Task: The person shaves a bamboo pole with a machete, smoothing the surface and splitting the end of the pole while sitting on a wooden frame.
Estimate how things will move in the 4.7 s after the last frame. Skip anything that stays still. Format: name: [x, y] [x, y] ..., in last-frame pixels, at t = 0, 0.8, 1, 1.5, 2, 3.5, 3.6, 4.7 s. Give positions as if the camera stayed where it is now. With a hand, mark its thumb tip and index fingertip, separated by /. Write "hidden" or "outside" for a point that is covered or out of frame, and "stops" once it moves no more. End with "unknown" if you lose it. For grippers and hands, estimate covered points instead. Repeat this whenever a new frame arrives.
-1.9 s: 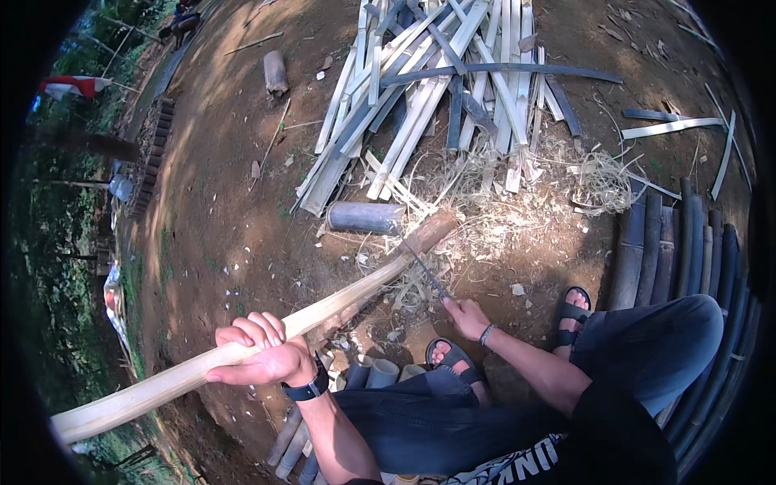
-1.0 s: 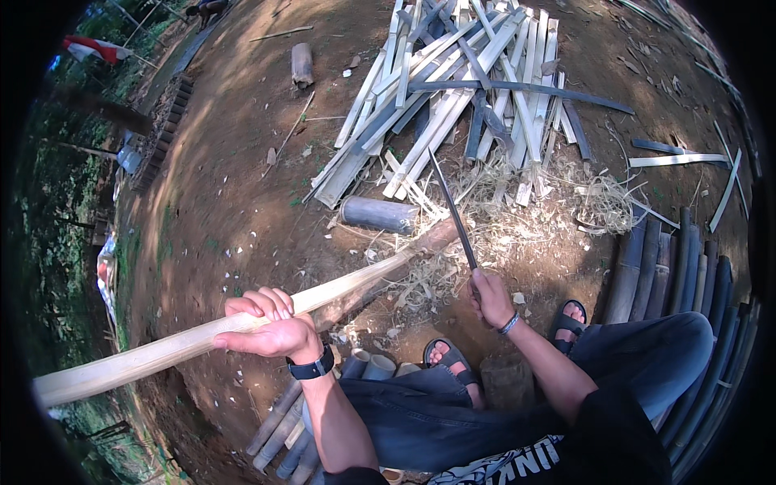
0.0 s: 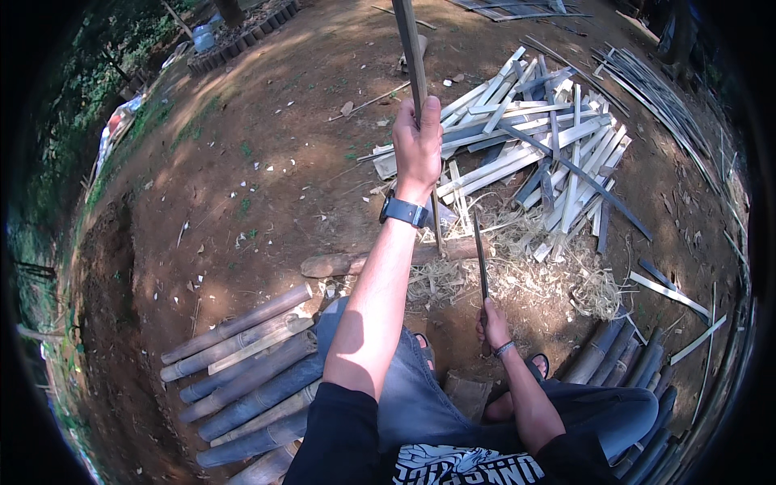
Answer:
long split bamboo strip: [423, 127] [413, 138] [428, 134] [425, 131] [413, 134] [390, 164] [387, 161] [338, 239]
machete: [481, 264] [456, 258] [462, 257] [452, 275] [458, 266] [452, 269] [439, 269] [500, 223]
left hand: [427, 97]/[433, 118] [414, 117]/[426, 143] [430, 121]/[435, 147] [426, 115]/[431, 142] [406, 108]/[419, 138] [359, 121]/[380, 149] [358, 122]/[380, 149] [152, 219]/[208, 219]
right hand: [489, 300]/[481, 321] [465, 294]/[452, 317] [465, 294]/[456, 319] [460, 302]/[451, 326] [458, 306]/[451, 330] [450, 306]/[444, 333] [447, 306]/[444, 333] [477, 257]/[479, 268]

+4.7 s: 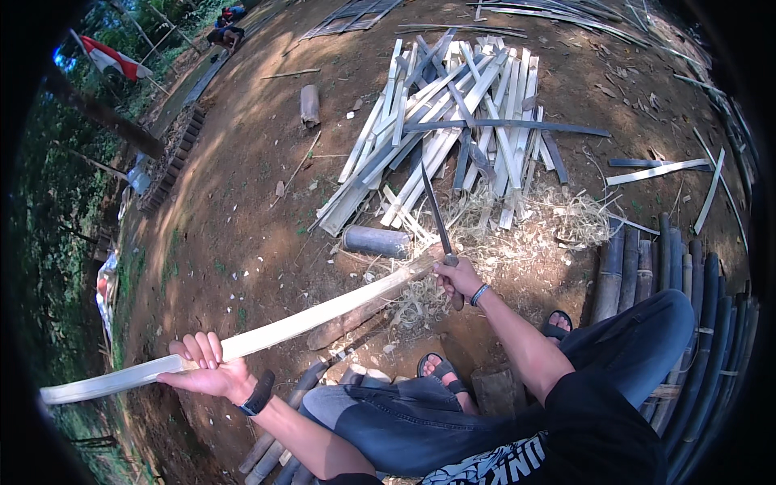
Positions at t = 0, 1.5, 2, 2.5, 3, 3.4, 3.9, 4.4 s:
long split bamboo strip: [285, 329] [284, 290] [288, 274] [284, 279] [279, 272] [285, 271] stops
machete: [439, 224] [438, 284] [423, 288] [425, 288] [417, 276] [422, 288] [425, 271] [429, 292]
left hand: [157, 374]/[188, 359] [241, 297]/[278, 285] [239, 275]/[277, 268] [234, 285]/[271, 278] [234, 270]/[271, 267] stops
right hand: [434, 267]/[442, 274] [449, 315]/[463, 331] [444, 314]/[452, 334] [444, 312]/[452, 337] [445, 307]/[454, 332] [448, 308]/[458, 331] stops

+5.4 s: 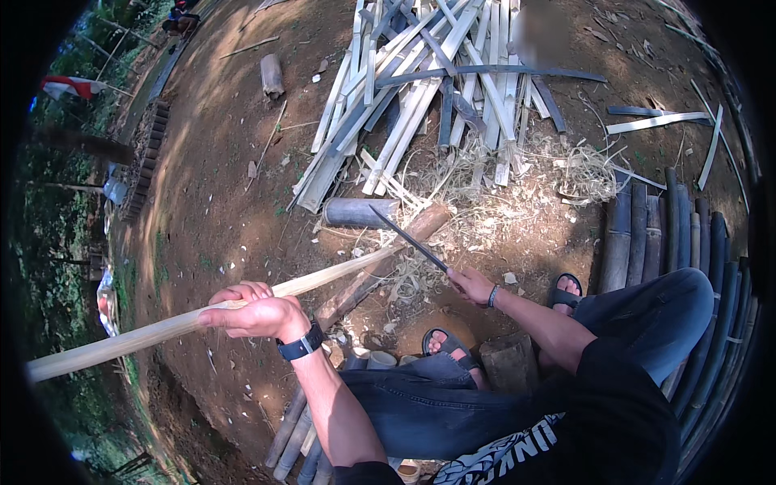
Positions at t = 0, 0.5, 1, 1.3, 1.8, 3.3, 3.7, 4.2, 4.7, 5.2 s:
long split bamboo strip: [264, 296] [269, 303] [216, 344] [237, 351] [281, 329] [297, 329] [299, 318] [303, 316] [297, 316] [284, 310]
machete: [416, 244] [425, 253] [432, 206] [546, 86] [466, 79] [505, 46] [501, 32] [495, 43] [497, 61] [511, 81]
left hand: [197, 324]/[236, 299] [200, 332]/[238, 307] [174, 370]/[204, 343] [160, 419]/[178, 399] [164, 391]/[182, 380] [181, 386]/[192, 375] [184, 385]/[187, 361] [184, 380]/[191, 365] [189, 382]/[193, 354] [180, 368]/[186, 353]
right hand: [449, 273]/[465, 295] [453, 270]/[471, 291] [477, 248]/[510, 242] [584, 193]/[606, 180] [520, 183]/[528, 168] [540, 198]/[552, 167] [533, 213]/[548, 181] [538, 216]/[556, 195] [534, 199]/[547, 184] [528, 160]/[535, 166]

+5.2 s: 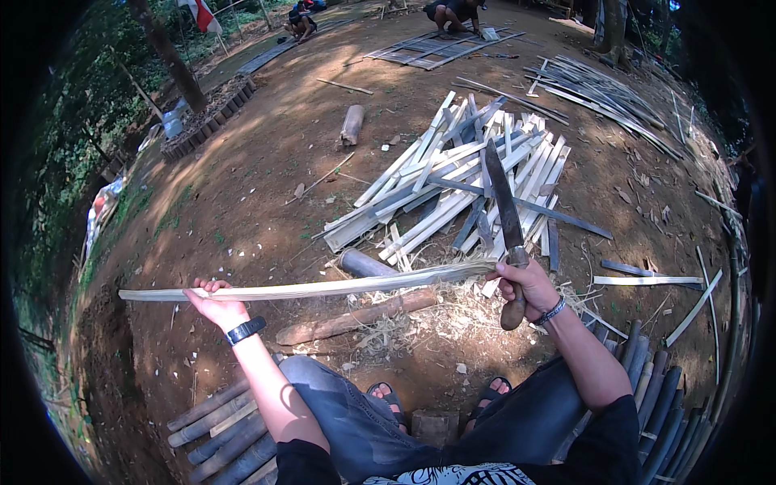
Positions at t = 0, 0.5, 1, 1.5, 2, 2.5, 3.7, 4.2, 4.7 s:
long split bamboo strip: [309, 290] [294, 278] [247, 304] [238, 308] [193, 351] [194, 345] [248, 312] [257, 309] [260, 307]
machete: [507, 218] [511, 218] [406, 275] [391, 336] [426, 342] [416, 347] [368, 324] [374, 331] [366, 325]
left hand: [182, 291]/[197, 284] [186, 294]/[202, 288] [187, 306]/[208, 299] [235, 291]/[253, 311] [148, 346]/[174, 363] [180, 326]/[203, 346] [228, 294]/[241, 314] [230, 289]/[241, 311] [231, 286]/[243, 307]
right hand: [496, 268]/[501, 274] [497, 271]/[506, 278] [422, 326]/[441, 333] [402, 365]/[413, 378] [432, 362]/[448, 375] [432, 367]/[448, 376] [377, 355]/[384, 375] [383, 354]/[386, 376] [376, 353]/[382, 374]

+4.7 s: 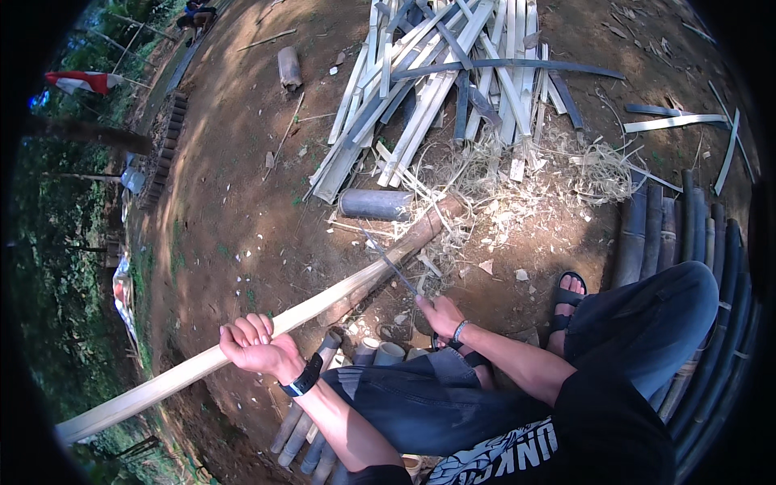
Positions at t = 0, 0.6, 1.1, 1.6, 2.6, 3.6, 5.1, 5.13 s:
long split bamboo strip: [261, 332] [260, 329] [260, 329] [259, 329] [252, 344] [254, 336] [243, 338] [243, 338]
machete: [398, 272] [388, 276] [394, 270] [417, 262] [339, 286] [392, 266] [342, 285] [341, 289]
left hand: [219, 329]/[243, 345] [218, 326]/[241, 342] [218, 328]/[240, 341] [218, 323]/[244, 337] [221, 334]/[244, 347] [220, 327]/[246, 340] [230, 319]/[256, 336] [230, 318]/[256, 336]
right hand: [421, 300]/[437, 318] [422, 296]/[439, 315] [425, 290]/[443, 310] [425, 287]/[443, 311] [376, 325]/[399, 346] [402, 300]/[419, 328] [384, 325]/[414, 334] [386, 327]/[414, 334]

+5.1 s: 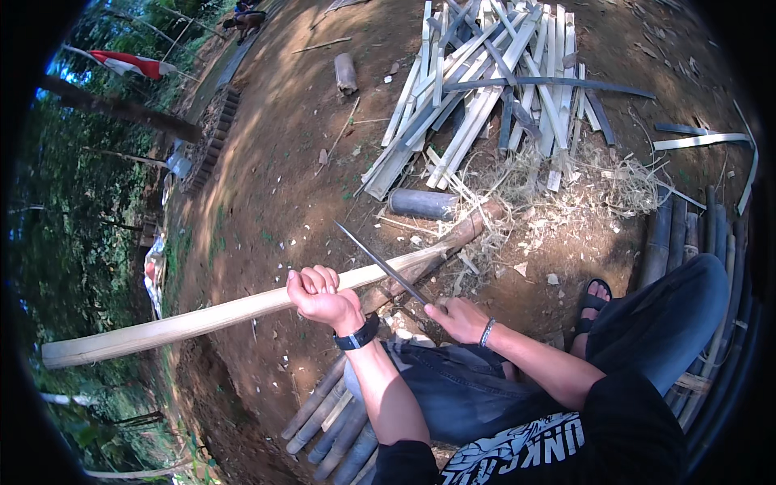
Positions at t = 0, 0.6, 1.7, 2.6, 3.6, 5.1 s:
long split bamboo strip: [297, 292] [303, 289] [316, 287] [318, 293] [321, 296] [309, 297]
machete: [388, 269] [383, 263] [401, 262] [456, 257] [430, 261] [433, 257]
left hand: [287, 273]/[309, 292] [286, 272]/[310, 288] [284, 277]/[308, 296] [268, 289]/[289, 304] [261, 296]/[286, 311] [265, 292]/[297, 305]
right hand: [426, 306]/[450, 320] [432, 303]/[455, 313] [435, 301]/[453, 328] [465, 273]/[478, 301] [449, 291]/[465, 317] [453, 274]/[466, 296]

